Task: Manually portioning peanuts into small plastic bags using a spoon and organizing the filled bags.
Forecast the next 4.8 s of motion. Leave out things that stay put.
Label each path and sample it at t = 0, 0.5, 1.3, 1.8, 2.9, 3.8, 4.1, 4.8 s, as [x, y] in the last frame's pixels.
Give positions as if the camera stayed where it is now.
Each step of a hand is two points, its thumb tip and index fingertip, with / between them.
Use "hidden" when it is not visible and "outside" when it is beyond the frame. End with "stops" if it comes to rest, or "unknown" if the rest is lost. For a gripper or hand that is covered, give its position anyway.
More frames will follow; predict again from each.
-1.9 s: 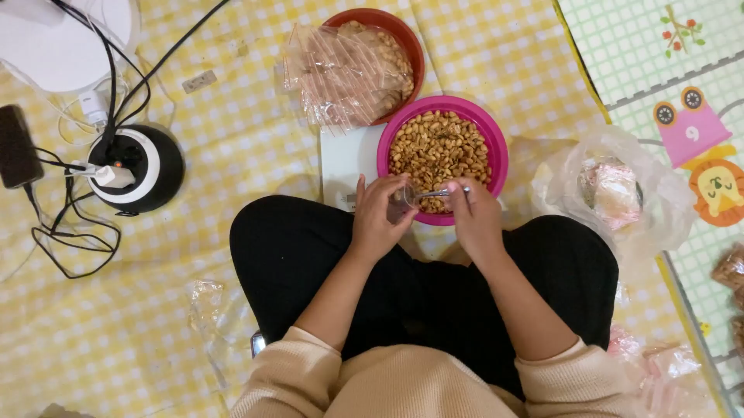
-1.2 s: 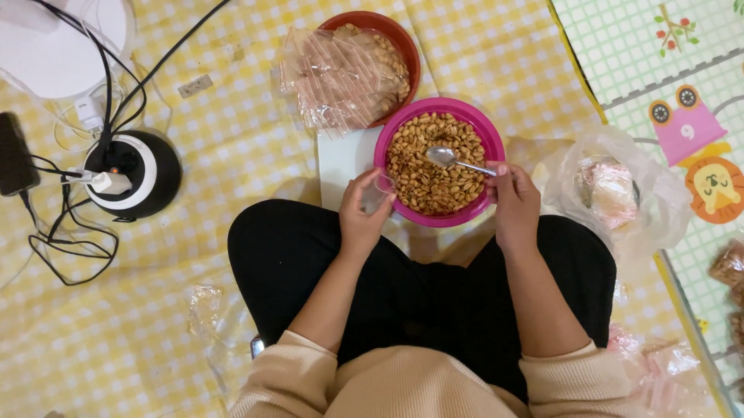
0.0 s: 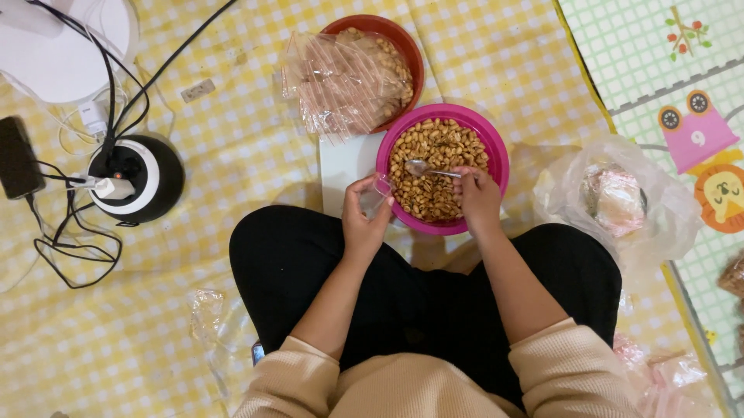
small metal spoon: [441, 173] [428, 172] [426, 177] [451, 178] [420, 213] [487, 177] [484, 179] [477, 180]
small clear zip bag: [375, 194] [373, 193] [371, 194] [390, 195] [396, 207] [385, 199] stops
left hand: [393, 198]/[375, 180] [390, 197]/[372, 180] [388, 195]/[367, 178] [408, 203]/[391, 181] [415, 212]/[399, 193] [401, 204]/[384, 185] stops
right hand: [466, 171]/[455, 172] [438, 170]/[431, 171] [448, 175]/[437, 175] [490, 165]/[478, 167] [436, 215]/[426, 210] [508, 175]/[499, 178] [517, 177]/[507, 181] [506, 176]/[495, 179]

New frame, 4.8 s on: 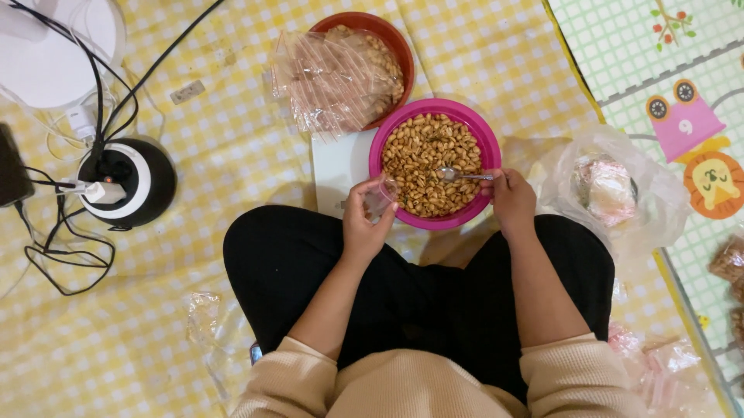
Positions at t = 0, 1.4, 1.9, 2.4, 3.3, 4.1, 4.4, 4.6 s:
small metal spoon: [470, 176] [464, 174] [460, 169] [450, 172] [443, 170] [449, 181] [424, 198] [423, 195]
right hand: [498, 171]/[487, 175] [492, 176]/[484, 172] [475, 172]/[472, 172] [464, 172]/[463, 172] [464, 170]/[455, 170] [490, 171]/[480, 172] [448, 189]/[439, 189] [457, 182]/[447, 184]

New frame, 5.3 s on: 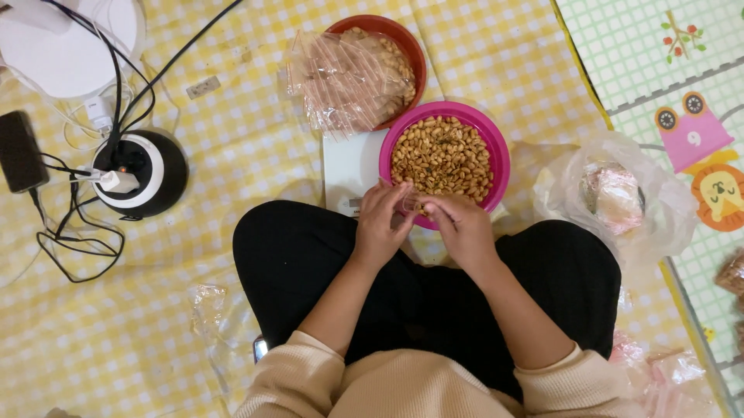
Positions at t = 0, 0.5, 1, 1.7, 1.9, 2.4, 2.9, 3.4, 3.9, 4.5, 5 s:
small metal spoon: [417, 208] [434, 208] [446, 164] [433, 168] [444, 166] [454, 165] [446, 170] [443, 170] [448, 185] [431, 182] [448, 187]
small clear zip bag: [406, 206] [401, 204] [383, 189] [382, 189] [382, 188] [383, 189] [383, 189] [383, 191] [394, 197] [385, 194] [375, 191]
left hand: [416, 211]/[405, 180] [417, 214]/[404, 185] [385, 191]/[380, 178] [383, 192]/[379, 173] [381, 193]/[379, 174] [382, 193]/[379, 174] [383, 194]/[381, 175] [397, 201]/[384, 177] [412, 208]/[396, 177] [404, 203]/[386, 173] [379, 192]/[375, 172]
right hand: [427, 204]/[418, 197] [459, 211]/[447, 207] [469, 165]/[460, 164] [457, 171]/[444, 167] [475, 165]/[462, 164] [480, 166]/[468, 166] [470, 170]/[458, 168] [469, 174]/[461, 168] [486, 170]/[472, 175] [471, 181]/[454, 179] [471, 183]/[462, 186]

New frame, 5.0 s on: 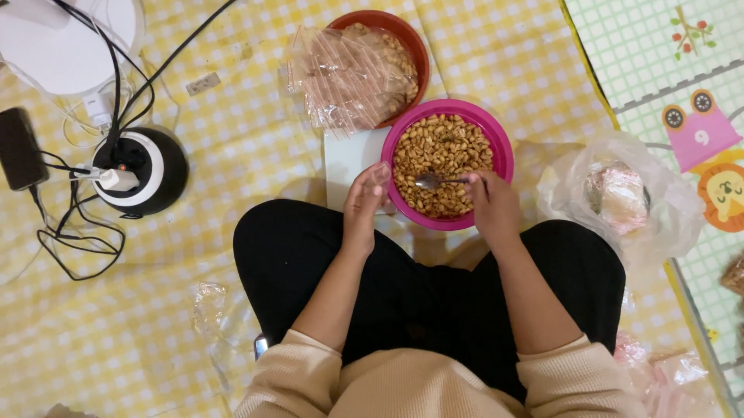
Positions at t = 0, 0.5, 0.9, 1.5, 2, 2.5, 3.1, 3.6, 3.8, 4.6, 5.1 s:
small metal spoon: [450, 180] [432, 182] [444, 182] [444, 183] [434, 179] [430, 179] [427, 183] [434, 186] [437, 180] [444, 187] [471, 164]
small clear zip bag: [375, 183] [375, 182] [377, 182] [377, 183] [377, 184] [378, 184] [377, 184] [378, 182] [379, 182] [405, 195] [386, 184]
left hand: [380, 185]/[376, 165] [386, 185]/[379, 164] [385, 186]/[378, 164] [385, 186]/[378, 165] [385, 187]/[378, 165] [386, 186]/[379, 164] [385, 186]/[379, 165] [386, 185]/[378, 163] [388, 187]/[379, 163] [424, 208]/[412, 173] [383, 185]/[386, 168]
right hand: [474, 176]/[465, 178] [441, 185]/[439, 181] [459, 177]/[453, 178] [475, 176]/[463, 179] [451, 175]/[443, 175] [458, 176]/[445, 178] [443, 178]/[436, 180] [462, 176]/[451, 181] [469, 172]/[457, 176] [475, 179]/[461, 181] [509, 172]/[493, 169]

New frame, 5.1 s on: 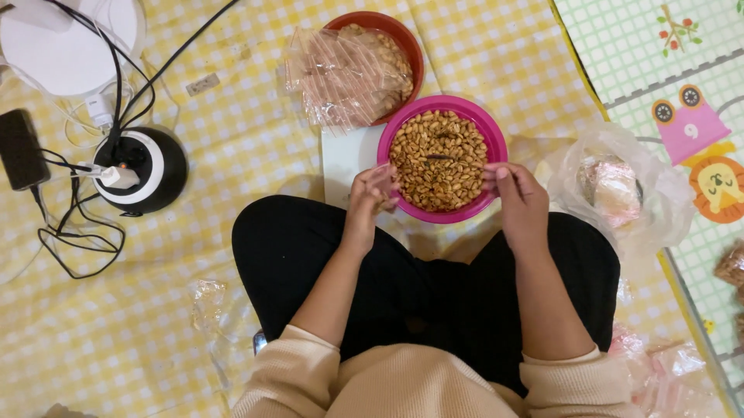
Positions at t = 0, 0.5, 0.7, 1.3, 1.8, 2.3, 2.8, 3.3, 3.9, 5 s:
small metal spoon: [464, 163] [479, 194] [479, 193] [486, 190] stops
small clear zip bag: [382, 183] [387, 181] [377, 184] [418, 192] [416, 200] [416, 210] stops
left hand: [379, 184]/[382, 168] [399, 196]/[391, 183] [373, 181]/[379, 179] [415, 211]/[414, 197] [416, 212]/[417, 204] [412, 204]/[414, 198] stops
right hand: [501, 170]/[486, 168] [508, 202]/[510, 198] [508, 195]/[517, 188] [426, 212]/[428, 195] [420, 213]/[421, 204] [419, 218]/[421, 205] [424, 208]/[425, 200] [425, 209]/[424, 201] [423, 209]/[424, 203] [427, 203]/[430, 198]

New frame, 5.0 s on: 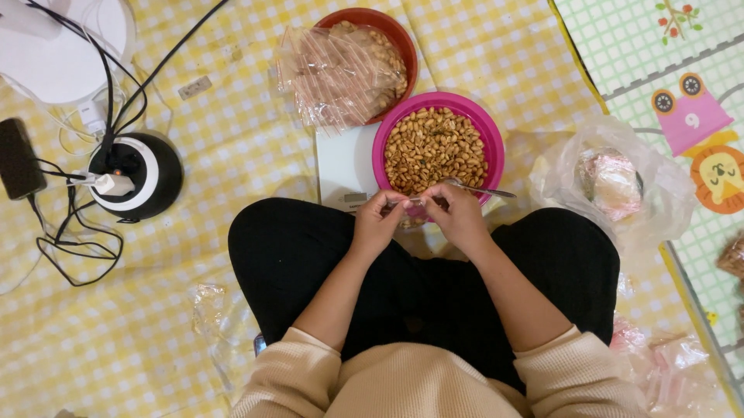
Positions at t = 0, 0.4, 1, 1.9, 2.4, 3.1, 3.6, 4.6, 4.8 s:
small clear zip bag: [413, 212] [414, 212] [413, 217] [413, 216] [415, 210] [414, 189] [415, 172] [359, 24] [366, 33]
left hand: [406, 203]/[408, 201] [407, 203]/[408, 201] [411, 207]/[411, 204] [408, 208]/[408, 205] [400, 205]/[399, 200] [405, 193]/[385, 167] [423, 188]/[425, 178] [380, 116]/[382, 109] [378, 116]/[381, 109]
right hand: [423, 203]/[425, 197] [420, 204]/[419, 197] [418, 210]/[419, 203] [416, 209]/[419, 204] [428, 200]/[428, 197] [431, 195]/[431, 187] [424, 180]/[422, 163] [360, 26]/[355, 16] [370, 40]/[364, 30]

